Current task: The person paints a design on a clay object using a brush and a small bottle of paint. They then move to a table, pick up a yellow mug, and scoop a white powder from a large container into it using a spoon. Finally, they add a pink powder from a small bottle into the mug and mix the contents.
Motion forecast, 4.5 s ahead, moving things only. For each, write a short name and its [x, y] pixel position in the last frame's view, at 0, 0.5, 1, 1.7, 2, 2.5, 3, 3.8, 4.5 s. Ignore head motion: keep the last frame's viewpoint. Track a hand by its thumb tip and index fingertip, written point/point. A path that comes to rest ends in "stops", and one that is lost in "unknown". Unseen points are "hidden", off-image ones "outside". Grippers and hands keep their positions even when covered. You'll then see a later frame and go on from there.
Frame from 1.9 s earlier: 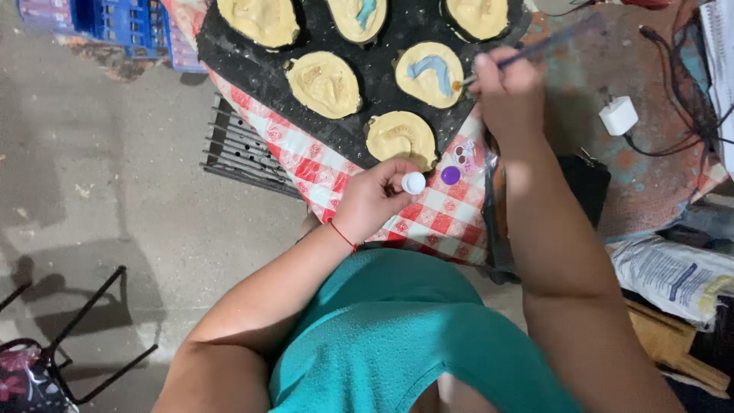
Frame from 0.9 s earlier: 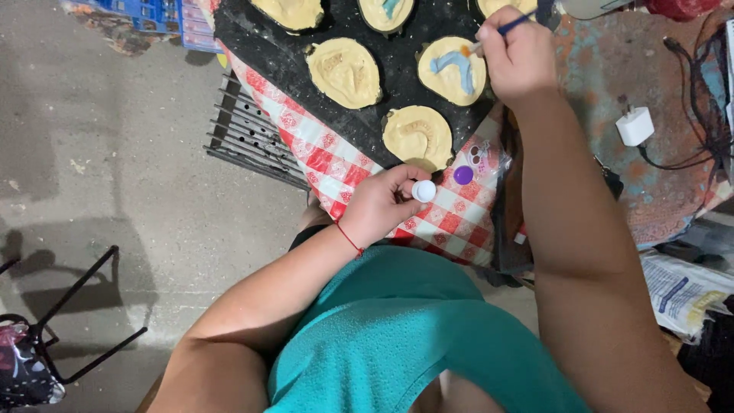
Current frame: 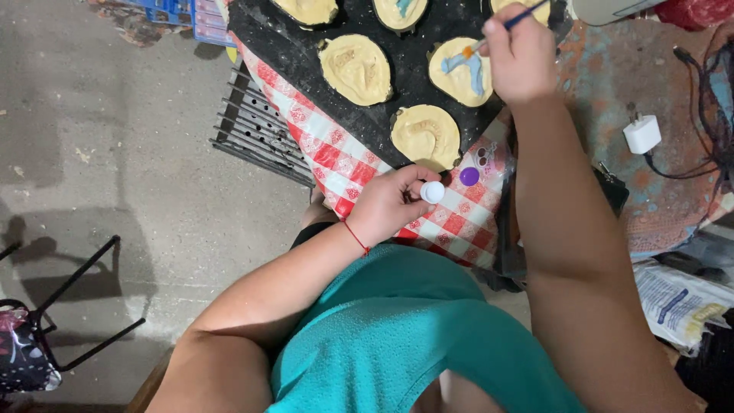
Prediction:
blue paintbrush with orange bristles: [518, 18] [531, 45] [500, 52] [508, 101] [522, 105] [494, 213] [520, 166] [543, 34] [496, 20]
small white bottle cap: [432, 193] [434, 195] [434, 196] [433, 190] [427, 169] [432, 172] [429, 173] [431, 188] [430, 188]
left hand: [431, 209]/[435, 181] [432, 209]/[437, 184] [432, 212]/[437, 186] [433, 208]/[435, 181] [430, 188]/[429, 159] [436, 189]/[438, 160] [435, 189]/[429, 161] [431, 205]/[430, 180] [428, 203]/[428, 180]
right hand: [494, 22]/[488, 28] [500, 54]/[493, 63] [460, 60]/[454, 64] [480, 91]/[470, 91] [495, 96]/[485, 96] [457, 191]/[446, 182] [477, 157]/[456, 162] [498, 35]/[490, 49] [463, 27]/[461, 37]

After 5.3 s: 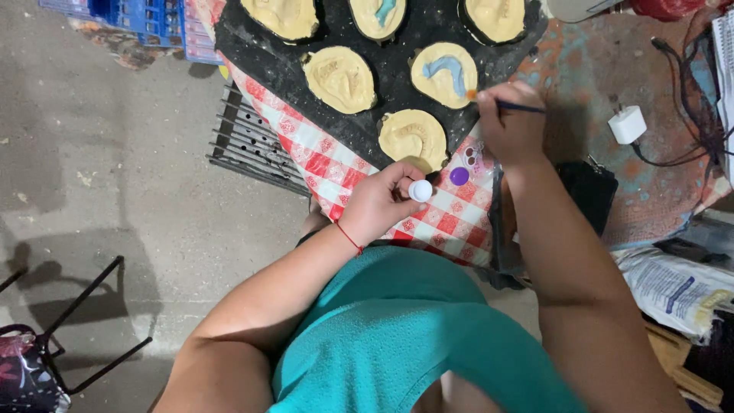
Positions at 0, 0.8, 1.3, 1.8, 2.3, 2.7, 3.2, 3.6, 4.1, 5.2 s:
blue paintbrush with orange bristles: [508, 104] [493, 90] [430, 124] [464, 129] [467, 145] [450, 118] [449, 135] [473, 132] [463, 131] [480, 120]
small white bottle cap: [421, 190] [417, 221] [408, 235] stops
left hand: [422, 207]/[419, 180] [416, 238]/[415, 211] [407, 252]/[408, 224] [406, 256]/[407, 227] [405, 256]/[406, 226] [403, 254]/[406, 233] [401, 252]/[404, 230] stops
right hand: [480, 92]/[483, 103] [444, 105]/[440, 115] [393, 135]/[396, 141] [421, 120]/[423, 124] [427, 129]/[436, 140] [418, 125]/[422, 124] [413, 128]/[414, 131] [428, 122]/[424, 136] [422, 126]/[426, 139] [440, 137]/[442, 149]

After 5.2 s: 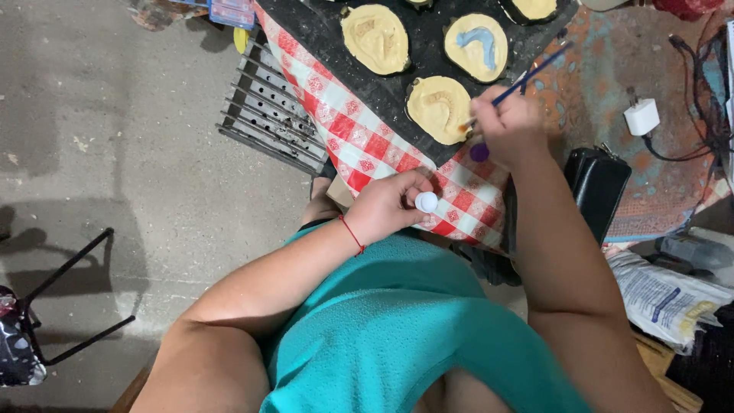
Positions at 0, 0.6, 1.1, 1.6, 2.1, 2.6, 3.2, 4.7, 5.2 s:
blue paintbrush with orange bristles: [516, 86] [528, 88] [497, 145] [493, 208] [486, 192] [490, 155] [477, 147] [494, 148] [485, 197]
small white bottle cap: [427, 202] [427, 204] [425, 185] [425, 177] [422, 178] [424, 192] [424, 194] [429, 192] [430, 148]
left hand: [426, 219]/[428, 191] [427, 221]/[428, 193] [428, 202]/[427, 175] [429, 193]/[431, 164] [421, 192]/[425, 167] [422, 207]/[422, 182] [424, 212]/[425, 185] [428, 207]/[430, 181] [433, 166]/[432, 139]
right hand: [473, 102]/[473, 115] [478, 85]/[472, 97] [457, 137]/[458, 140] [454, 191]/[446, 186] [449, 182]/[443, 186] [456, 138]/[454, 134] [449, 132]/[442, 129] [475, 133]/[469, 123] [469, 176]/[464, 167]

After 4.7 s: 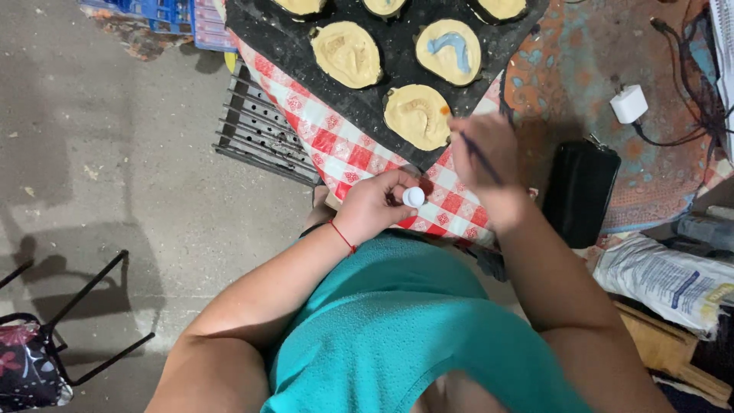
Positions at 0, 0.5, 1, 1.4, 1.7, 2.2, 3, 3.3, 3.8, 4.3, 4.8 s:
blue paintbrush with orange bristles: [474, 149] [466, 200] [613, 126] outside outside outside outside outside outside [507, 237] [327, 230]
small white bottle cap: [414, 197] [409, 155] outside outside outside outside outside outside outside hidden hidden
left hand: [413, 213]/[413, 188] [412, 173]/[409, 147] [554, 10]/outside outside outside outside outside outside outside [202, 214]/[200, 218] [152, 310]/[156, 310]
right hand: [453, 136]/[447, 126] [448, 180]/[443, 172] [607, 96]/[618, 74] outside outside outside outside outside outside [494, 216]/[495, 189] [317, 231]/[319, 220]

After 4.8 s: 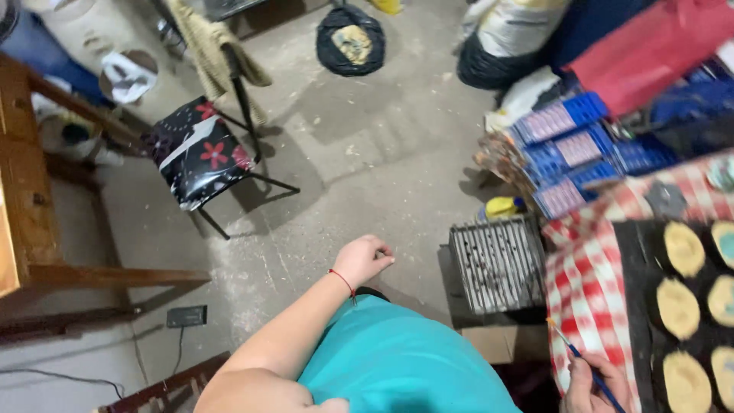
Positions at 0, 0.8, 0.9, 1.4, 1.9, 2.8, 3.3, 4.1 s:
blue paintbrush with orange bristles: [588, 367] [430, 61] [435, 35] outside outside outside outside hidden
left hand: [393, 259]/[388, 261] [279, 88]/[280, 89] [279, 73]/[280, 75] outside outside outside outside outside
right hand: [582, 359]/[586, 355] [426, 59]/[420, 53] [426, 29]/[421, 28] outside outside outside outside unknown

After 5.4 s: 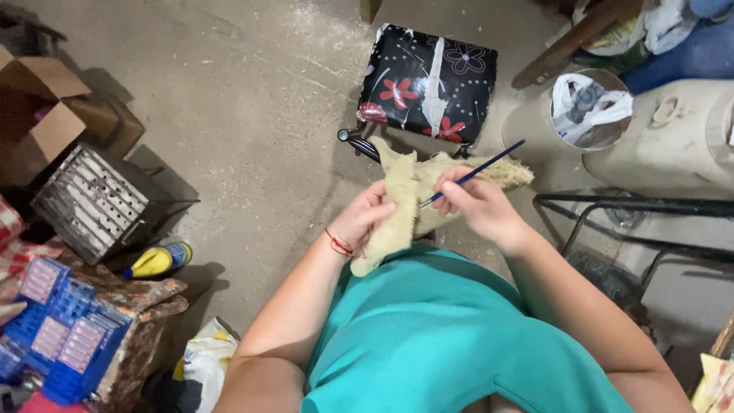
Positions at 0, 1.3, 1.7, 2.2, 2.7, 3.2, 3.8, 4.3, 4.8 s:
blue paintbrush with orange bristles: [470, 176] [480, 172] [519, 143] [509, 221] [498, 167] [523, 128] [391, 101] [129, 53] outside
pale yellow towel: [411, 195] [444, 200] [436, 198] [452, 201] [447, 200] [446, 189] [340, 168] hidden hidden
left hand: [395, 203]/[403, 182] [461, 224]/[445, 240] [416, 216]/[427, 222] [458, 231]/[450, 240] [455, 213]/[452, 227] [418, 174]/[415, 171] [281, 185]/[269, 174] [103, 211]/[109, 206] outside
right hand: [443, 184]/[437, 187] [464, 186]/[460, 186] [500, 161]/[499, 149] [467, 234]/[468, 231] [477, 181]/[476, 177] [507, 137]/[503, 134] [361, 111]/[351, 106] [138, 65]/[120, 55] outside

